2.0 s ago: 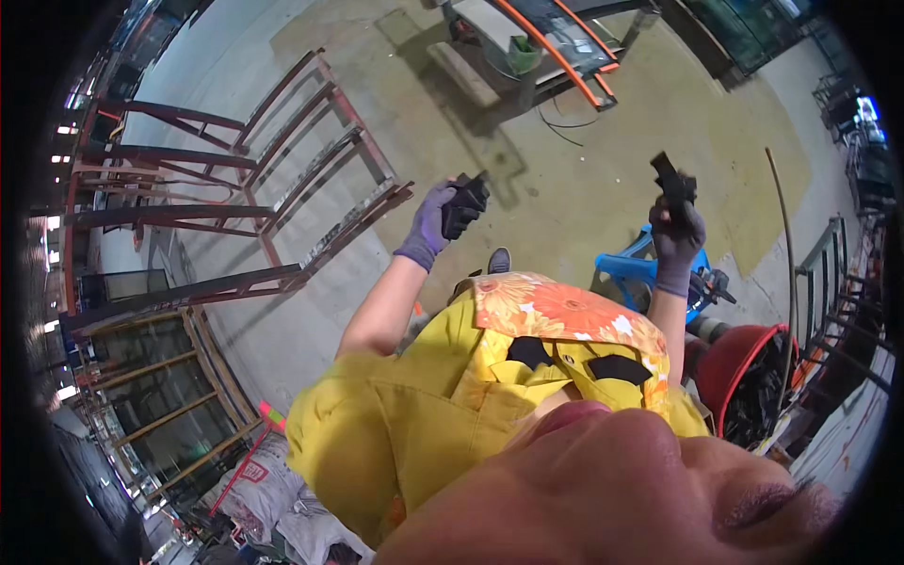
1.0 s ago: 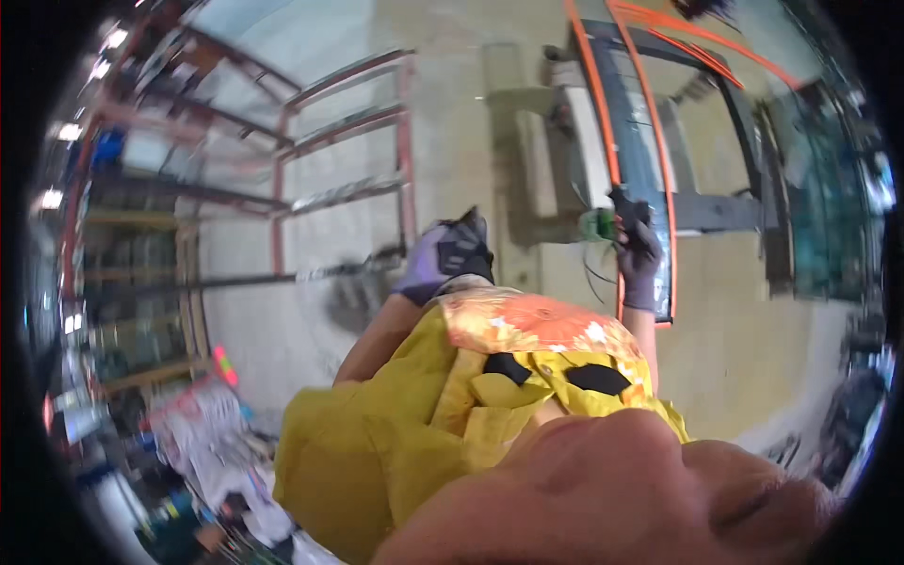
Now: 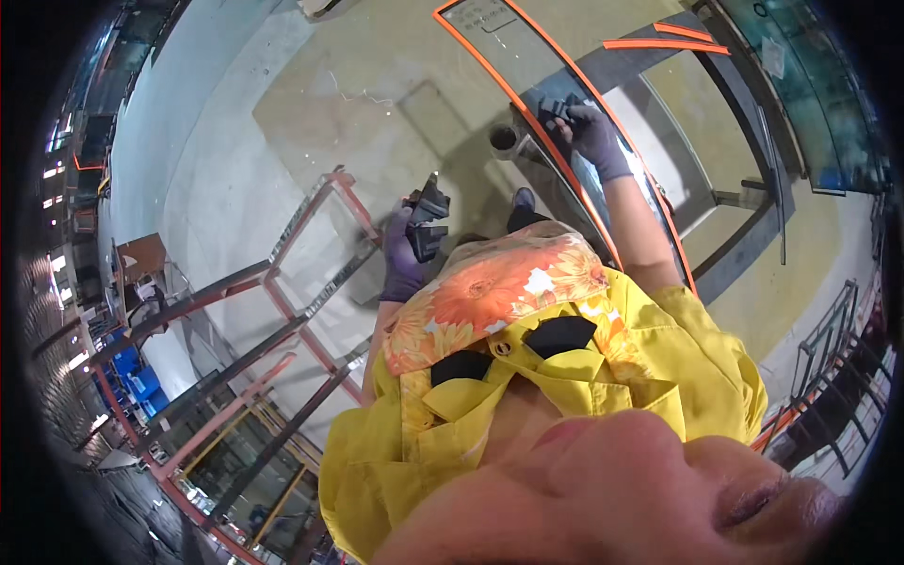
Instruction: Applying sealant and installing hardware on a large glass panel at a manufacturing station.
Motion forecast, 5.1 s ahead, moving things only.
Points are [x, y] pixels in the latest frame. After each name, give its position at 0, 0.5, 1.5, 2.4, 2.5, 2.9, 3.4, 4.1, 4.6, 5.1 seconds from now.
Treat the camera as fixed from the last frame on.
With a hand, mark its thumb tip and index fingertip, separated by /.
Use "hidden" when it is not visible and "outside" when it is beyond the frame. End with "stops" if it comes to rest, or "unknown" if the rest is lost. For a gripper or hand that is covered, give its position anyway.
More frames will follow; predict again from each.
black plastic corner protector: hidden hidden [467, 98] [607, 165] [577, 157] [552, 120] [573, 115] [618, 191] [604, 173] [616, 113]
black plastic corner protector: hidden hidden hidden hidden hidden hidden hidden [502, 132] [508, 134] [533, 154]
black plastic corner protector: [428, 219] [393, 84] [432, 100] [568, 89] [540, 88] [473, 39] stops
black plastic corner protector: [559, 113] outside outside outside outside outside hidden hidden hidden hidden
left hand: [411, 207]/[424, 198] [406, 96]/[417, 94] [465, 114]/[484, 110] [572, 90]/[581, 90] [548, 85]/[557, 84] [495, 40]/[503, 32] [543, 147]/[555, 148] [539, 122]/[534, 132] [541, 110]/[540, 122] [531, 142]/[536, 141]
right hand: [576, 108]/[568, 108] [519, 25]/[519, 32] [509, 127]/[499, 118] [606, 189]/[623, 206] [570, 181]/[605, 196] [542, 142]/[553, 139] [545, 150]/[558, 144] [603, 213]/[612, 207] [604, 186]/[614, 194] [516, 148]/[522, 147]

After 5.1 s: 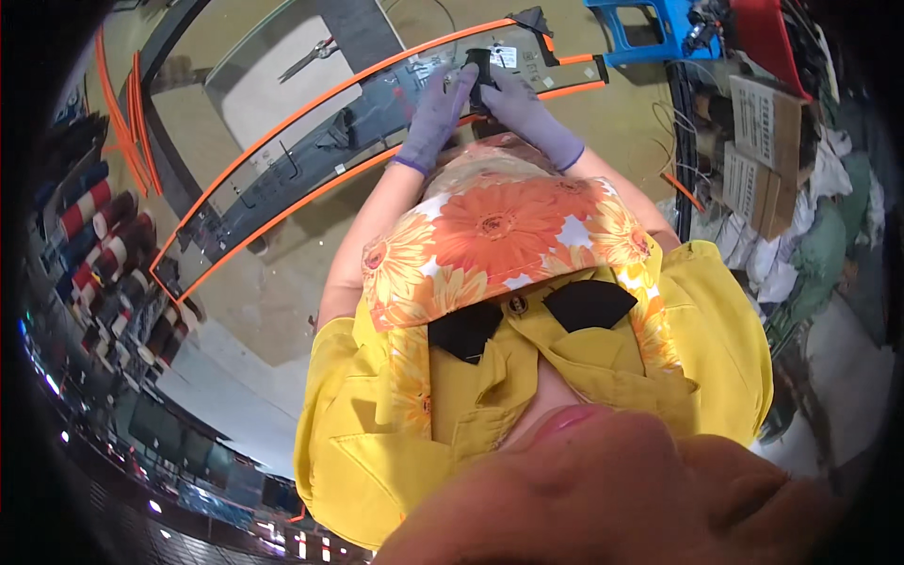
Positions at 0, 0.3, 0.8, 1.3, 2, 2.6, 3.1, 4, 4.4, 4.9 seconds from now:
black plastic corner protector: [479, 73] [485, 91] [572, 48] [559, 52] [577, 59] [583, 63] [580, 66] [560, 67] stops
left hand: [466, 72]/[457, 67] [489, 116]/[484, 108] [478, 75]/[453, 36] [441, 82]/[404, 32] [459, 79]/[421, 22] unknown
right hand: [475, 88]/[467, 82] [484, 107]/[491, 93] [567, 60]/[574, 49] [564, 60]/[567, 42] [582, 75]/[586, 46] [589, 80]/[593, 49] [586, 93]/[590, 61] [612, 30]/[597, 30] [617, 31]/[599, 34] [636, 15]/[614, 18]

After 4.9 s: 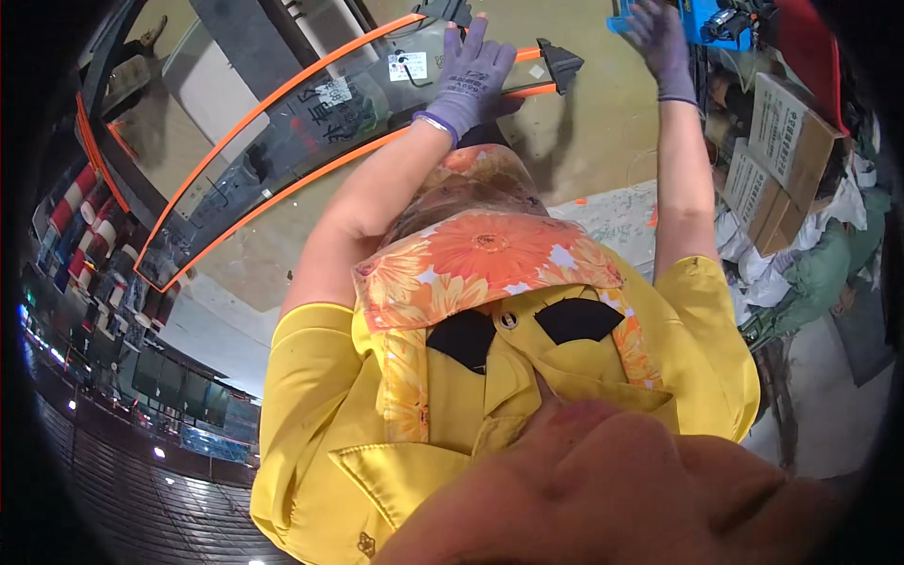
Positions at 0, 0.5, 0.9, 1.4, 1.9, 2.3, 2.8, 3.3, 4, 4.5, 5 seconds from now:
black plastic corner protector: [266, 158] [266, 158] [266, 158] [273, 142] [271, 165] [363, 132] [475, 134] [562, 107] hidden hidden hidden
left hand: [515, 95]/[511, 51] [520, 93]/[521, 47] [511, 88]/[509, 43] [286, 135]/[268, 122] [267, 133]/[290, 122] [373, 119]/[372, 86] [439, 138]/[442, 134] [333, 143]/[344, 133] [363, 183]/[350, 166] [350, 272]/[349, 261] [267, 297]/[267, 282]
right hand: [668, 8]/[642, 3] [592, 5]/[572, 2] [607, 10]/[597, 14] [399, 58]/[397, 55] [293, 156]/[288, 113] [373, 128]/[360, 65] [464, 148]/[472, 101] [551, 95]/[548, 109] [749, 48]/[731, 35] [312, 148]/[303, 116] [243, 195]/[230, 169]

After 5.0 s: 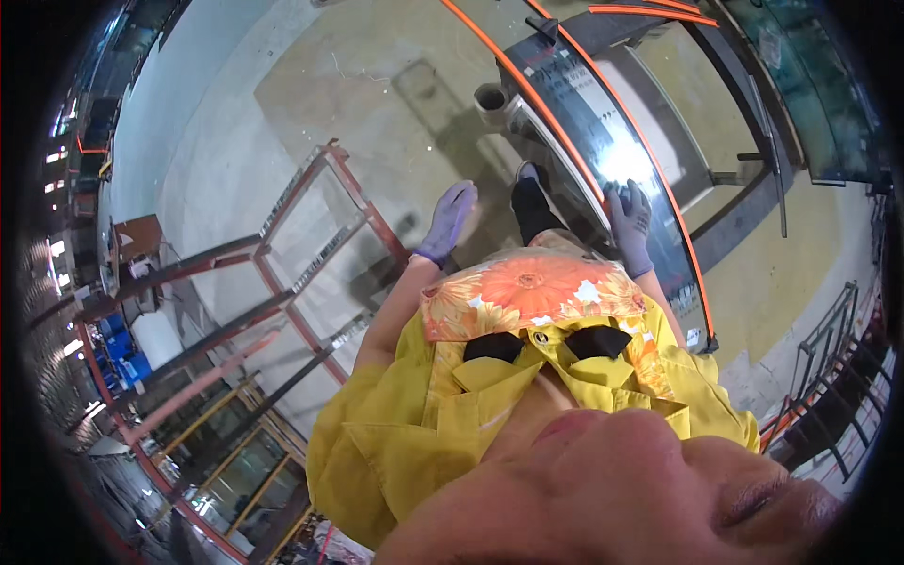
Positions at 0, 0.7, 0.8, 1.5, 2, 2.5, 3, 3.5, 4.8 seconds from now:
black plastic corner protector: [542, 27] [505, 23] [493, 14] outside outside outside outside stops
black plastic corner protector: outside outside outside outside outside outside [516, 15] [491, 15] [441, 15]
left hand: [469, 193]/[473, 185] [492, 30]/[500, 36] [497, 10]/[509, 16] outside outside outside [505, 12]/[506, 16] [491, 12]/[496, 18] [441, 21]/[443, 18]
right hand: [612, 195]/[630, 181] [502, 24]/[509, 27] [489, 15]/[496, 16] outside outside outside [503, 20]/[526, 12] [488, 24]/[502, 23] [497, 37]/[510, 28]

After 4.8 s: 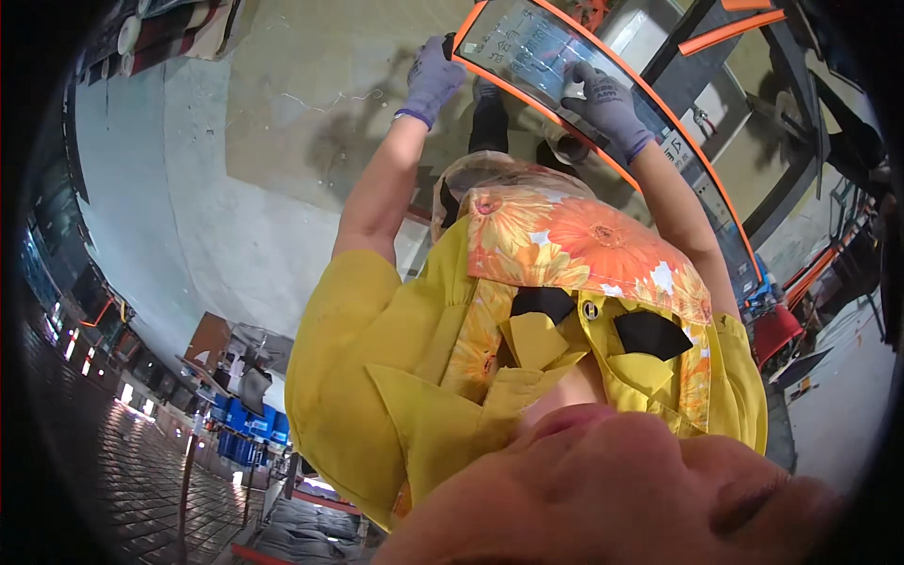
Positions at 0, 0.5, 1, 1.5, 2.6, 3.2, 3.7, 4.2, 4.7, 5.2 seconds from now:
long glass panel with orange edging: [650, 141] [650, 141] [650, 141] [650, 141] [703, 215] [652, 195] [661, 224] [666, 259] [640, 234] [626, 114]
black plastic corner protector: [451, 47] [459, 46] [466, 61] hidden hidden hidden hidden hidden hidden hidden
green plastic packing strap: hidden hidden hidden hidden hidden [728, 209] [728, 209] [687, 162] [759, 191] [771, 285]
left hand: [460, 60]/[455, 48] [469, 41]/[456, 50] [482, 73]/[459, 48] [583, 71]/[579, 76] [616, 153]/[613, 146] [682, 192]/[667, 174] [721, 207]/[720, 198] [724, 223]/[719, 213] [724, 212]/[725, 202] [745, 327]/[753, 317]
right hand: [570, 100]/[576, 74] [563, 98]/[572, 86] [562, 144]/[566, 128] [626, 294]/[621, 288] [724, 269]/[719, 263] [721, 297]/[711, 297] [746, 207]/[737, 197] [656, 168]/[651, 162] [764, 223]/[759, 222] [771, 342]/[767, 335]

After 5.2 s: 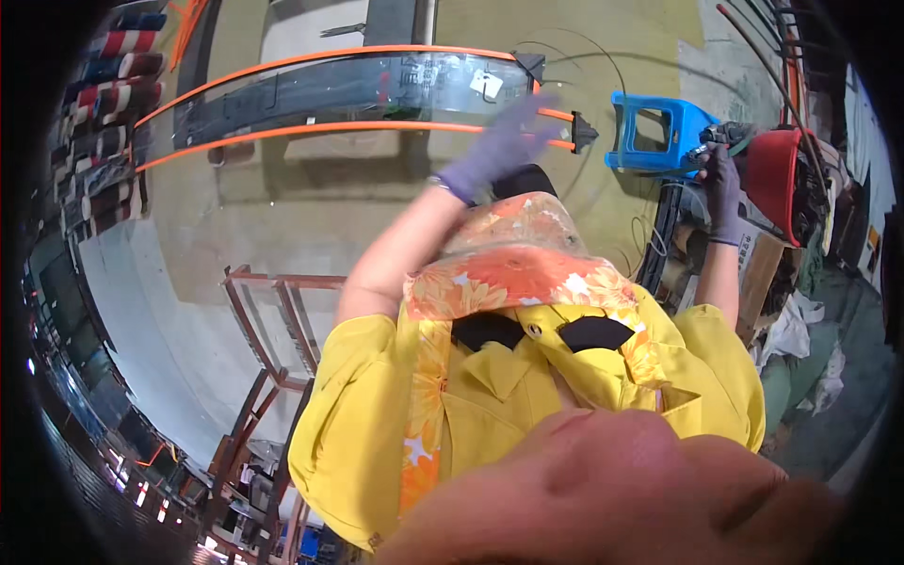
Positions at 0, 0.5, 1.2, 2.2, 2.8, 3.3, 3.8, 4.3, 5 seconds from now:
green plastic packing strap: [600, 59] [631, 192] [394, 262] [191, 102] [225, 84] [167, 194] [162, 162] [156, 156] [301, 180]
left hand: [555, 130]/[555, 103] [589, 217]/[587, 176] [355, 266]/[352, 245] [214, 178]/[218, 178] [228, 133]/[234, 138] [187, 219]/[193, 217] [156, 185]/[158, 184] [218, 171]/[211, 170] [214, 231]/[218, 226]
right hand: [722, 148]/[708, 146] [714, 169]/[703, 160] [536, 177]/[529, 158] [290, 82]/[294, 94] [328, 61]/[335, 76] [144, 106]/[146, 122] [134, 178]/[138, 181] [199, 142]/[210, 146] [455, 212]/[467, 211]

